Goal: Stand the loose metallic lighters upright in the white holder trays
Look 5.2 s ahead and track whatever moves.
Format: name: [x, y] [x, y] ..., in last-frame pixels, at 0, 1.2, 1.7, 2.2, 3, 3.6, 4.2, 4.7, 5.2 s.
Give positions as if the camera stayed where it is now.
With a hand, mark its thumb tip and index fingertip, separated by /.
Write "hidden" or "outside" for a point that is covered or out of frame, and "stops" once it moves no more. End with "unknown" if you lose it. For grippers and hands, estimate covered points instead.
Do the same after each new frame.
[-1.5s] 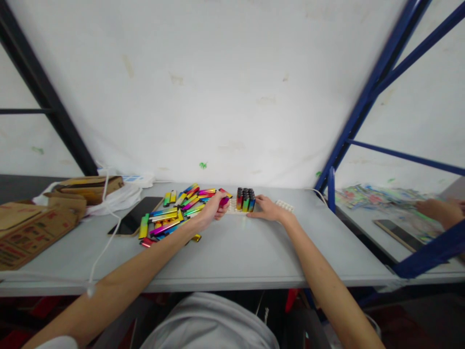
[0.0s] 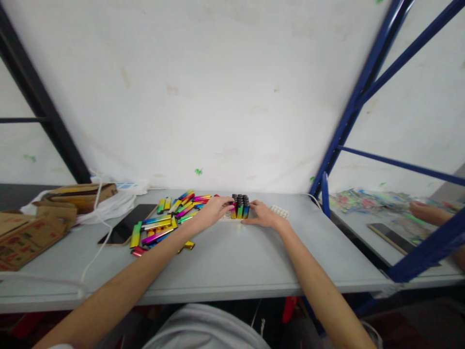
blue and gold lighter: hidden hidden hidden [193, 188] [219, 213] [222, 205] [212, 207] stops
left hand: [237, 207]/[239, 206] [205, 195]/[204, 194] [191, 193]/[192, 190] [194, 190]/[198, 188] [223, 222]/[231, 214] [231, 209]/[226, 212] [216, 198]/[212, 213] stops

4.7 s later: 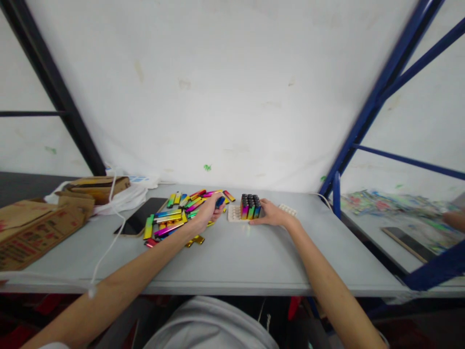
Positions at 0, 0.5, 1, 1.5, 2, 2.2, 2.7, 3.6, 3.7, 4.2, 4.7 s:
blue and gold lighter: [219, 204] [219, 202] [233, 192] [238, 199] stops
green and gold lighter: hidden hidden hidden hidden hidden hidden [212, 204] [218, 195] stops
left hand: [224, 194]/[220, 208] [222, 193]/[222, 205] [239, 194]/[238, 194] [241, 202]/[241, 199] [241, 204]/[240, 204] [231, 199]/[232, 194] [218, 211]/[218, 210] [225, 191]/[222, 194] [226, 191]/[223, 193] [221, 191]/[219, 201] [222, 191]/[219, 201]

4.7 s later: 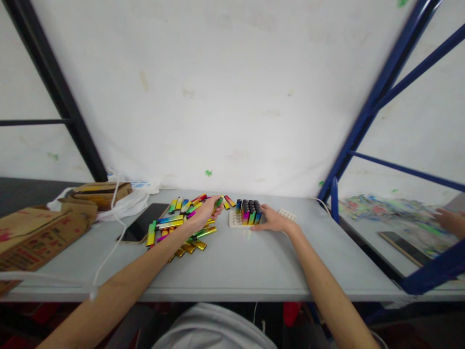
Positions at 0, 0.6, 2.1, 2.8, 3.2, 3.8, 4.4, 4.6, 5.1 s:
green and gold lighter: [219, 203] [230, 204] [239, 209] stops
magenta and gold lighter: hidden hidden hidden hidden [206, 190] [215, 186] [225, 201] [224, 206] [229, 209]
left hand: [223, 197]/[220, 207] [234, 201]/[234, 205] [240, 213]/[236, 216] [201, 199]/[197, 199] [211, 195]/[211, 192] [218, 189]/[215, 188] [232, 195]/[230, 205] [229, 197]/[223, 212] [233, 201]/[228, 216]

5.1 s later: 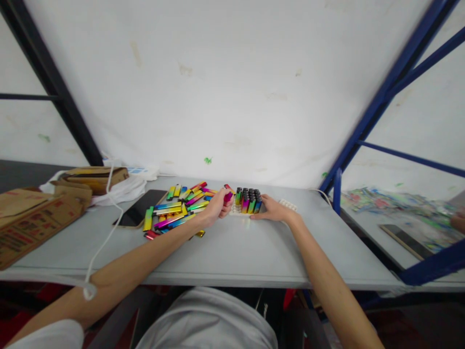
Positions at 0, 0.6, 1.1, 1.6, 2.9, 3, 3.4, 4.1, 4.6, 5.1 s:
magenta and gold lighter: [227, 198] [228, 197] [237, 195] [238, 198] stops
red and gold lighter: hidden hidden hidden hidden [225, 185] [225, 185] [223, 180] [224, 199] stops
left hand: [232, 189]/[226, 204] [234, 187]/[231, 201] [240, 196]/[242, 193] [240, 201]/[241, 203] [230, 190]/[229, 182] [230, 188]/[227, 178] [233, 182]/[226, 184] [229, 194]/[224, 203] [231, 193]/[224, 205] [232, 192]/[228, 203]

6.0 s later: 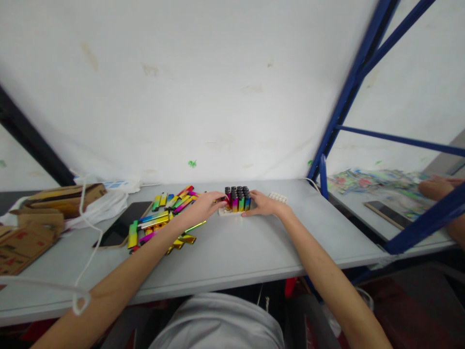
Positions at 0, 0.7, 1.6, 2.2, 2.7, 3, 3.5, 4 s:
silver and gold lighter: hidden hidden [210, 190] [218, 193] [214, 199] [214, 198] [216, 200] [223, 203]
left hand: [229, 204]/[230, 204] [225, 203]/[225, 204] [217, 197]/[215, 187] [225, 199]/[220, 184] [216, 187]/[218, 200] [215, 192]/[214, 202] [220, 188]/[223, 195] [231, 204]/[233, 203]

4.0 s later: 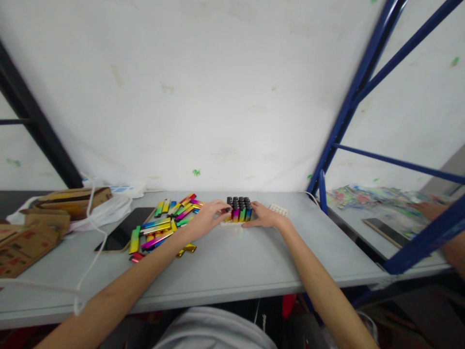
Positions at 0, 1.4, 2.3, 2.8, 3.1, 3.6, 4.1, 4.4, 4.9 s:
magenta and gold lighter: hidden hidden [199, 200] [209, 195] [208, 194] [211, 203] [211, 205] [213, 204] [221, 207]
left hand: [232, 214]/[234, 213] [235, 222]/[231, 212] [198, 203]/[200, 205] [212, 195]/[210, 192] [215, 189]/[210, 190] [216, 194]/[214, 208] [215, 200]/[212, 209] [217, 196]/[218, 205] [225, 205]/[228, 203]

